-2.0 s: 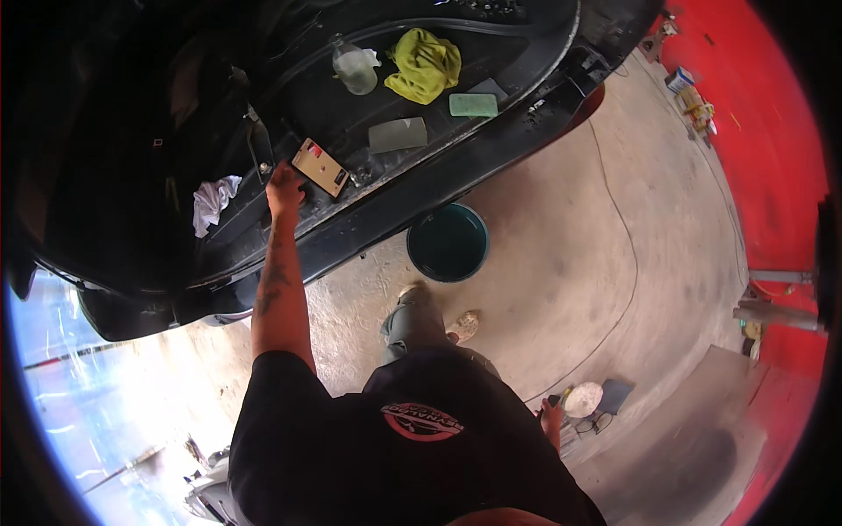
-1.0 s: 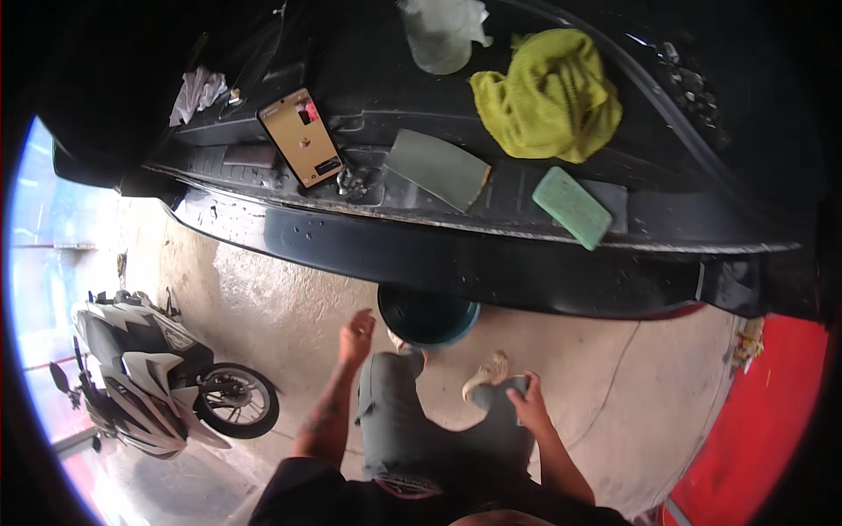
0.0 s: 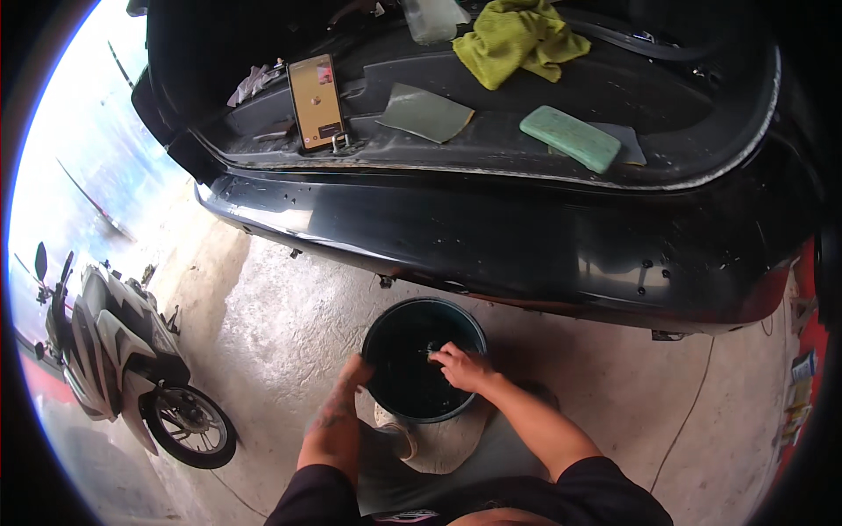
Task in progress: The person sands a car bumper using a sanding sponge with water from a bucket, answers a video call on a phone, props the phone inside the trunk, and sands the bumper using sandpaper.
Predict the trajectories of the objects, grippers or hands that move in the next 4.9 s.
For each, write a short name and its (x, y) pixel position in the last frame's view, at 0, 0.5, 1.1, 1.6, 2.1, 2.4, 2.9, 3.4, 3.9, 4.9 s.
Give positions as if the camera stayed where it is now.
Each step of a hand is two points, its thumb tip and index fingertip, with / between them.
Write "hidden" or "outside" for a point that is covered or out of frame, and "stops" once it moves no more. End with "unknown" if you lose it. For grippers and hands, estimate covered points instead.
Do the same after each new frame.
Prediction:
dark teal bucket: (424, 359) (411, 351) (441, 355) (403, 348) (435, 364) stops
small gray and yellow sanding sponge: (434, 351) (591, 368) (608, 429) (619, 383) (591, 348) (578, 335) (672, 326) (746, 156) (737, 165) (726, 152)
left hand: (374, 360)/(365, 355) (355, 322)/(343, 310) (466, 336)/(465, 331) (502, 330)/(490, 325) (599, 349)/(596, 337) (578, 335)/(585, 329) (682, 315)/(699, 310) (743, 160)/(740, 136) (734, 173)/(737, 156) (725, 163)/(724, 149)
right hand: (447, 366)/(438, 355) (577, 378)/(589, 362) (601, 432)/(608, 427) (616, 389)/(626, 365) (583, 368)/(592, 342) (580, 361)/(593, 332) (579, 372)/(592, 354) (585, 361)/(598, 343) stops

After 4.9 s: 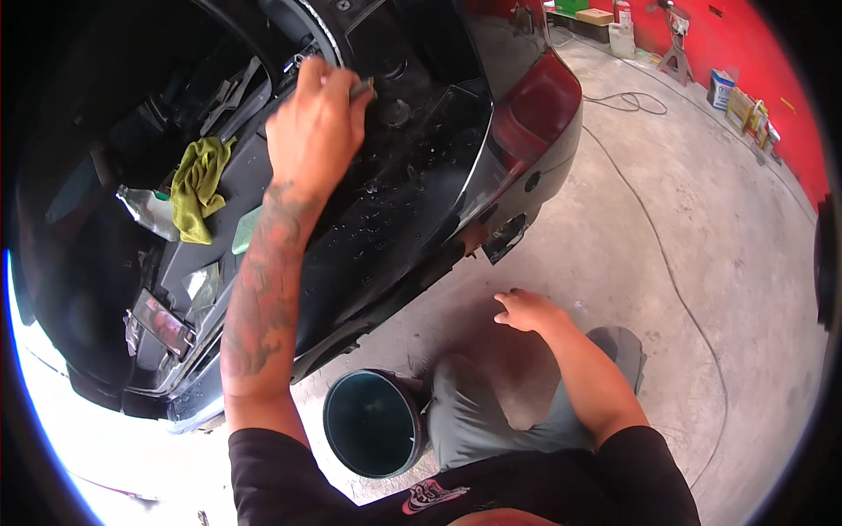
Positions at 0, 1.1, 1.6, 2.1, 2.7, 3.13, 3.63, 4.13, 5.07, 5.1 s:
small gray and yellow sanding sponge: (360, 89) (372, 94) (328, 108) (353, 92) (325, 119) (309, 131) (371, 85) (375, 91) (381, 101) (394, 103)
left hand: (370, 96)/(355, 90) (377, 94)/(369, 82) (400, 84)/(391, 85) (413, 78)/(408, 74) (393, 91)/(387, 87) (379, 97)/(372, 93) (366, 87)/(360, 82) (355, 97)/(346, 91) (373, 103)/(369, 93) (381, 103)/(375, 93)

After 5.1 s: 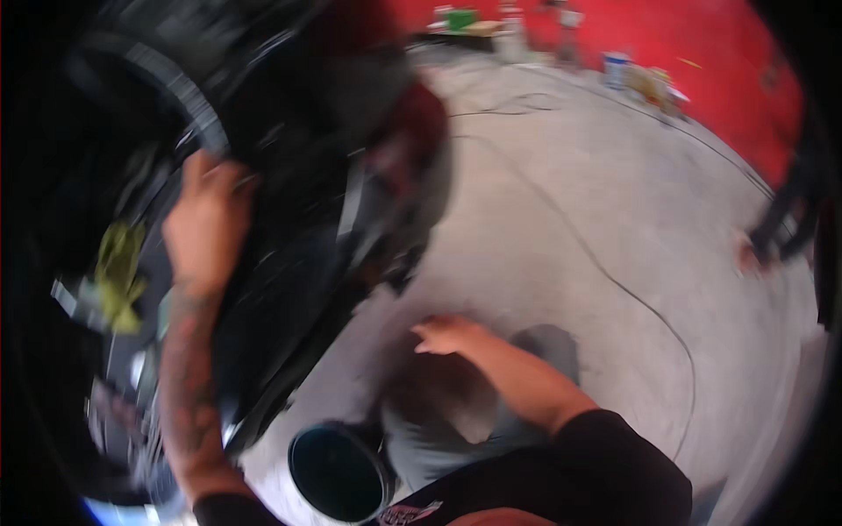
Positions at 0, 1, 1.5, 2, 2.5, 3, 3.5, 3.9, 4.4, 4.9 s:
small gray and yellow sanding sponge: (245, 181) (195, 215) (186, 226) (190, 206) (191, 204) (192, 203) (230, 182) (232, 183) (197, 191) (203, 179)
left hand: (233, 184)/(226, 176) (240, 177)/(233, 175) (235, 182)/(229, 181) (236, 169)/(228, 170) (238, 157)/(230, 160) (238, 165)/(229, 163) (222, 188)/(214, 178) (229, 185)/(218, 174) (250, 160)/(244, 162) (258, 151)/(252, 149)

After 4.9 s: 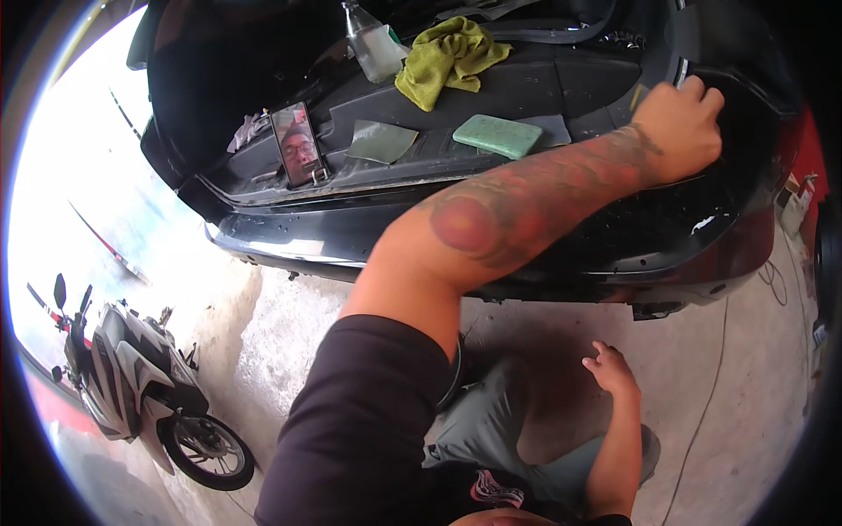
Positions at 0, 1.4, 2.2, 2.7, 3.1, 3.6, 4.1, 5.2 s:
small gray and yellow sanding sponge: (638, 99) (618, 107) (597, 110) (653, 165) (589, 132) (606, 118) (590, 127) (660, 166)
left hand: (696, 139)/(691, 131) (670, 139)/(669, 127) (657, 136)/(658, 125) (643, 149)/(643, 136) (655, 155)/(649, 151) (665, 145)/(658, 139) (657, 149)/(652, 141) (659, 156)/(665, 145)

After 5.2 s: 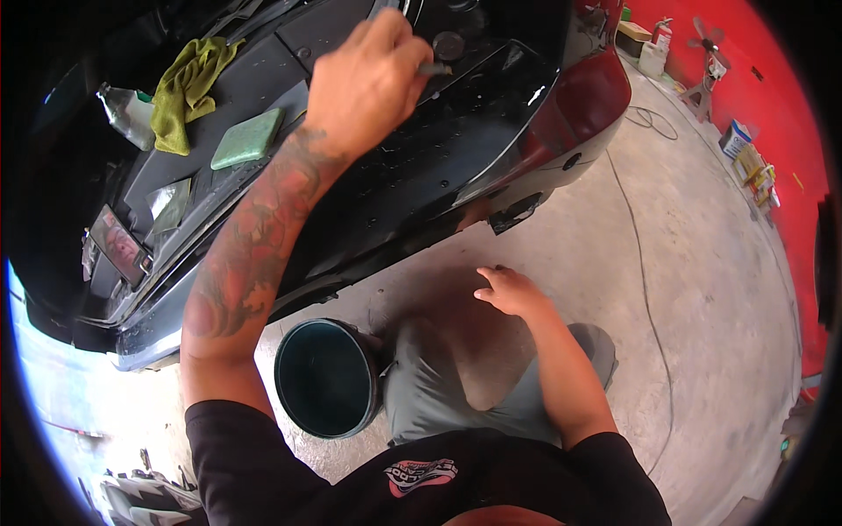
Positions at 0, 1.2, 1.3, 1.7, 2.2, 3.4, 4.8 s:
small gray and yellow sanding sponge: (434, 68) (347, 52) (340, 69) (450, 47) (460, 20) (413, 44) (357, 25)
left hand: (430, 58)/(431, 43) (425, 43)/(420, 32) (422, 52)/(417, 42) (419, 53)/(414, 45) (416, 48)/(412, 29) (412, 42)/(403, 29) (444, 17)/(434, 16)

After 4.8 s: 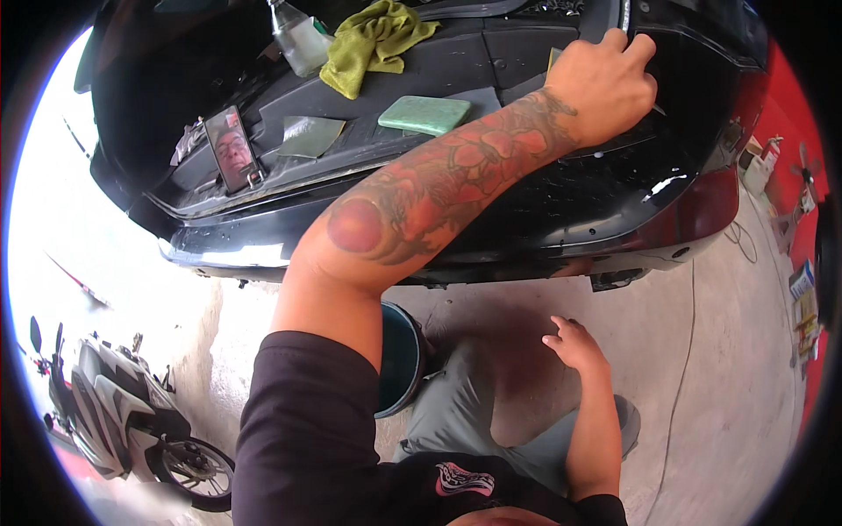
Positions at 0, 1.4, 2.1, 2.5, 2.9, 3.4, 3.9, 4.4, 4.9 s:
small gray and yellow sanding sponge: (555, 62) (643, 107) (611, 90) (610, 104) (605, 129) (597, 89) (626, 93) (633, 92) (545, 50)
left hand: (627, 90)/(619, 84) (632, 93)/(632, 88) (593, 85)/(611, 78) (594, 94)/(604, 85) (589, 112)/(599, 103) (581, 92)/(590, 82) (600, 86)/(602, 78) (606, 78)/(604, 70) (622, 73)/(617, 58)

